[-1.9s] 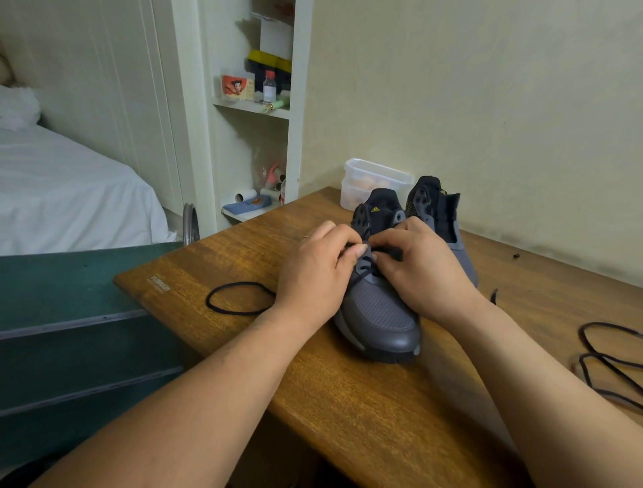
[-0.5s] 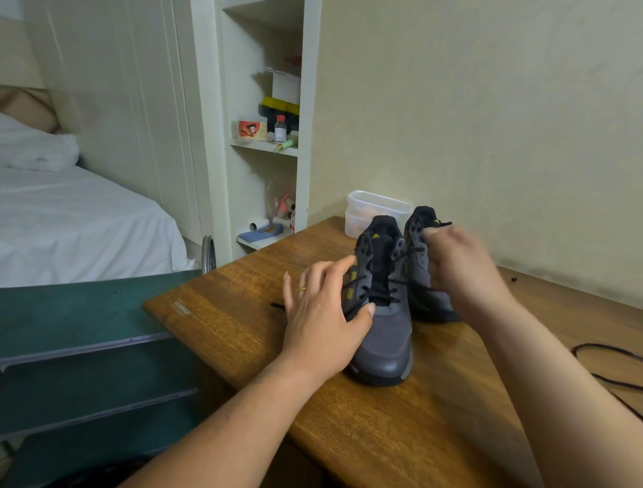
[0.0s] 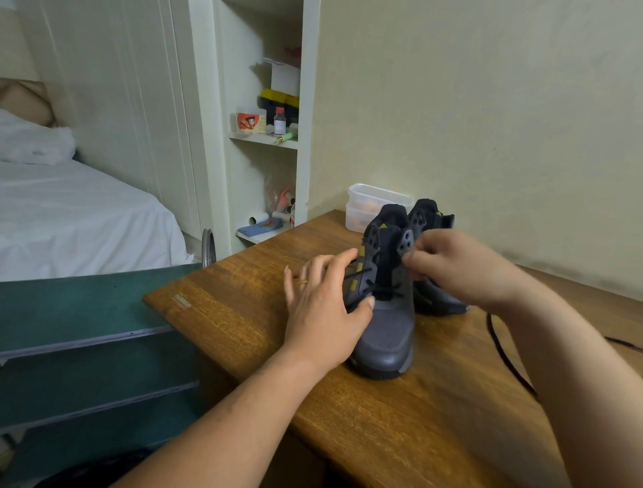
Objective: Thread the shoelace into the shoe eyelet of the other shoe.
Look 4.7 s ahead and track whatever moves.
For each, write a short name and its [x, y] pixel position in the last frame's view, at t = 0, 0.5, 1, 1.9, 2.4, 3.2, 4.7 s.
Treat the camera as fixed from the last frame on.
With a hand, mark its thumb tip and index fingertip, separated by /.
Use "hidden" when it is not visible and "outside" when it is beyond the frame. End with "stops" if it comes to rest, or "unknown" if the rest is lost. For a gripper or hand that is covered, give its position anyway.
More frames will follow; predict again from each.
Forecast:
gray sneaker: [383, 300] [383, 299] [373, 297] [364, 296] stops
black shoelace: [390, 282] [381, 279] [366, 275] [378, 268] [378, 262] [377, 264] [395, 325]
left hand: [371, 293]/[354, 246] [374, 289]/[343, 318] [373, 292]/[353, 268] [383, 298]/[346, 274] [379, 299]/[356, 278] [379, 298]/[354, 278] [355, 267]/[341, 288]
right hand: [408, 253]/[421, 268] [393, 261]/[408, 282] [381, 263]/[377, 288] [441, 216]/[444, 233] [414, 231]/[417, 249] [393, 242]/[388, 259] [407, 304]/[374, 302]

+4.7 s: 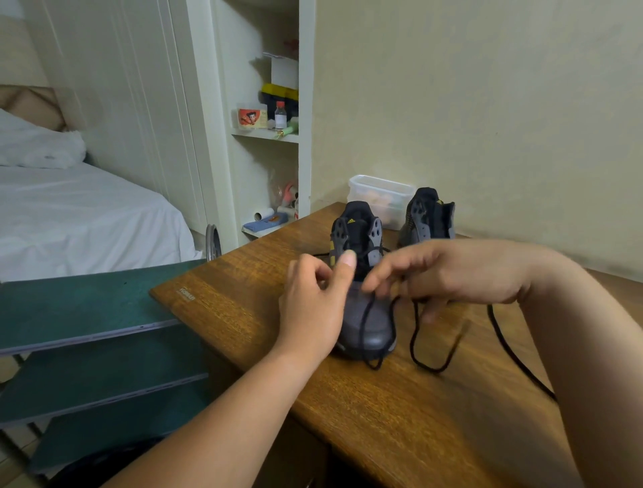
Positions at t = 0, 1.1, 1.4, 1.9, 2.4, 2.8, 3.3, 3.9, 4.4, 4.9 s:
black shoelace: [390, 312] [392, 255] [395, 259] [404, 264] [421, 261] [393, 279] [388, 290] [387, 289] [389, 290] [397, 289]
left hand: [350, 256]/[338, 277] [385, 271]/[370, 292] [384, 266]/[363, 295] [391, 193]/[409, 202] [417, 228]/[420, 222] [377, 183]/[373, 200] [379, 213]/[367, 230] [367, 221]/[356, 247] [367, 270]/[370, 266] [365, 261]/[372, 261]
right hand: [402, 291]/[368, 289] [407, 213]/[401, 215] [423, 200]/[423, 190] [425, 215]/[411, 204] [446, 161]/[446, 196] [447, 225]/[447, 242] [421, 227]/[414, 240] [377, 243]/[370, 240] [394, 253]/[386, 254] [393, 257]/[392, 266]

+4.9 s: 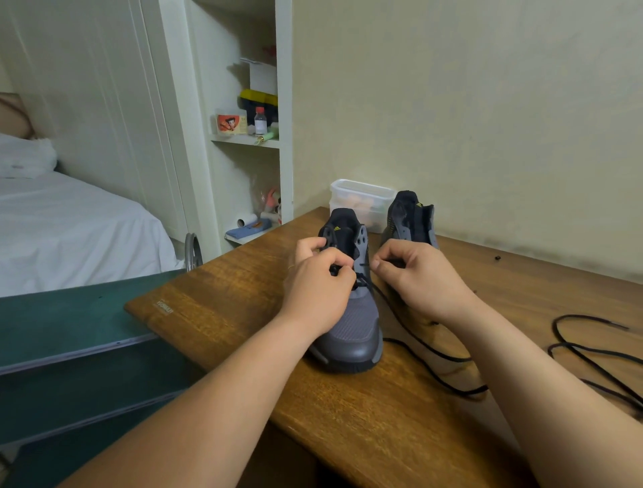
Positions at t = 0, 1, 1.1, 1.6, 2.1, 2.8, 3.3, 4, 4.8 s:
black shoelace: [380, 293] [378, 297] [379, 296] [352, 273] [341, 271] [337, 262] [361, 292] [354, 283] [351, 278]
left hand: [347, 266]/[354, 266] [345, 258]/[356, 257] [347, 257]/[356, 257] [349, 255]/[355, 262] [326, 232]/[323, 234] [311, 240]/[298, 244] [349, 256]/[346, 241] [306, 307]/[307, 311] [326, 256]/[318, 270]
right hand: [375, 261]/[374, 270] [373, 254]/[371, 271] [370, 255]/[369, 272] [349, 267]/[365, 269] [353, 269]/[365, 261] [354, 270]/[364, 248] [370, 271]/[374, 287] [393, 337]/[382, 334] [378, 264]/[373, 269]

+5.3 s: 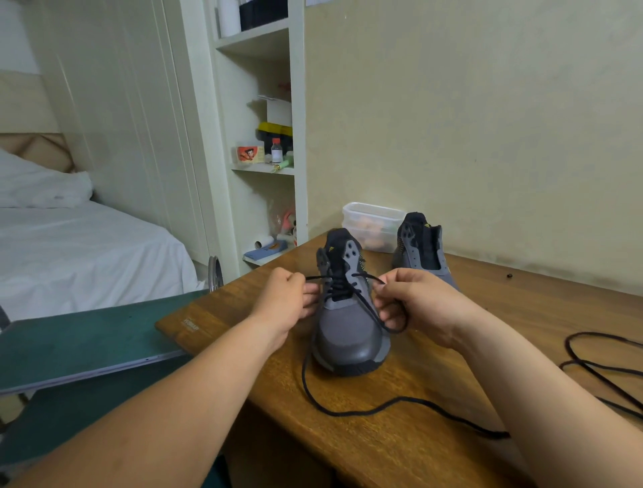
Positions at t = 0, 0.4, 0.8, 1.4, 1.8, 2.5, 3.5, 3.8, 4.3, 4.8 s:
black shoelace: [348, 287] [358, 295] [354, 291] [354, 294] [351, 290] [347, 284] [347, 288] stops
left hand: [299, 274]/[309, 279] [347, 268]/[336, 284] [316, 255]/[316, 266] [346, 267]/[337, 275] [317, 263]/[322, 271] [311, 267]/[322, 275] [321, 265]/[330, 274] [326, 262]/[334, 274] [330, 263]/[332, 273] [347, 286]/[331, 270]
right hand: [376, 289]/[376, 291] [374, 282]/[373, 293] [377, 289]/[374, 295] [374, 286]/[372, 294] [379, 283]/[371, 294] [378, 277]/[367, 293] [374, 275]/[365, 293] [375, 272]/[367, 293] [362, 288]/[369, 295] [378, 288]/[363, 279]

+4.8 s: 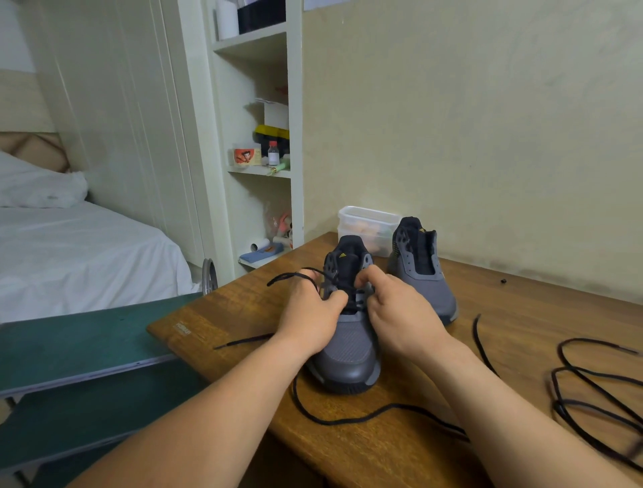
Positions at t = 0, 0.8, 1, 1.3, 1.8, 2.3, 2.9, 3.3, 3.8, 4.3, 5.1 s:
gray sneaker: [348, 319] [340, 318] [341, 319] [341, 319] [341, 319] [341, 319] [341, 319] [341, 319] [346, 317] [344, 313] [334, 314]
black shoelace: [340, 295] [316, 308] [314, 314] [318, 310] [323, 300] [346, 295] [356, 298] [358, 296] [353, 299] [350, 294] [345, 294]
left hand: [342, 290]/[325, 274] [334, 281]/[342, 306] [340, 291]/[356, 319] [348, 280]/[370, 307] [345, 258]/[365, 293] [324, 224]/[314, 250] [364, 244]/[354, 266] [359, 241]/[349, 264] [343, 246]/[338, 236] [355, 244]/[351, 244] [343, 243]/[343, 243]
right hand: [372, 292]/[357, 283] [346, 253]/[319, 207] [345, 257]/[318, 251] [348, 252]/[321, 245] [346, 237]/[334, 233] [390, 210]/[392, 224] [357, 260]/[344, 253] [374, 264]/[370, 242] [372, 259]/[363, 269] [371, 271]/[361, 284] [358, 272]/[354, 274]

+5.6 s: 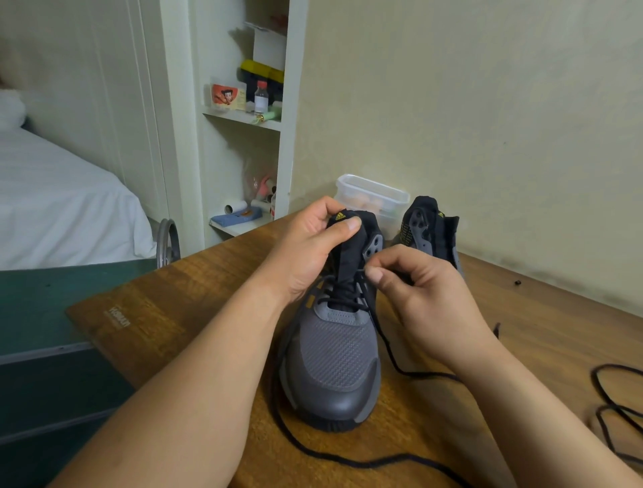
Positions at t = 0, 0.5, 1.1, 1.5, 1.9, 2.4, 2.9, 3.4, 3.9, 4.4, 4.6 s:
black shoelace: [352, 295] [351, 296] [349, 296] [346, 297] [343, 291] [347, 292] [348, 291] [347, 284] [347, 281] [331, 272] [324, 268]
left hand: [355, 224]/[355, 225] [358, 226]/[357, 226] [362, 230]/[363, 229] [368, 231]/[362, 234] [330, 248]/[321, 259] [350, 272]/[327, 273] [337, 263]/[331, 278] [248, 208]/[252, 215] [240, 196]/[233, 210] [266, 225]/[252, 240] [240, 231]/[230, 245]
right hand: [376, 270]/[370, 277] [368, 274]/[360, 277] [365, 267]/[360, 277] [360, 259]/[361, 287] [358, 266]/[359, 290] [371, 264]/[364, 285] [381, 265]/[366, 276] [404, 249]/[402, 244] [406, 260]/[405, 233] [404, 258]/[387, 233] [396, 261]/[368, 230]

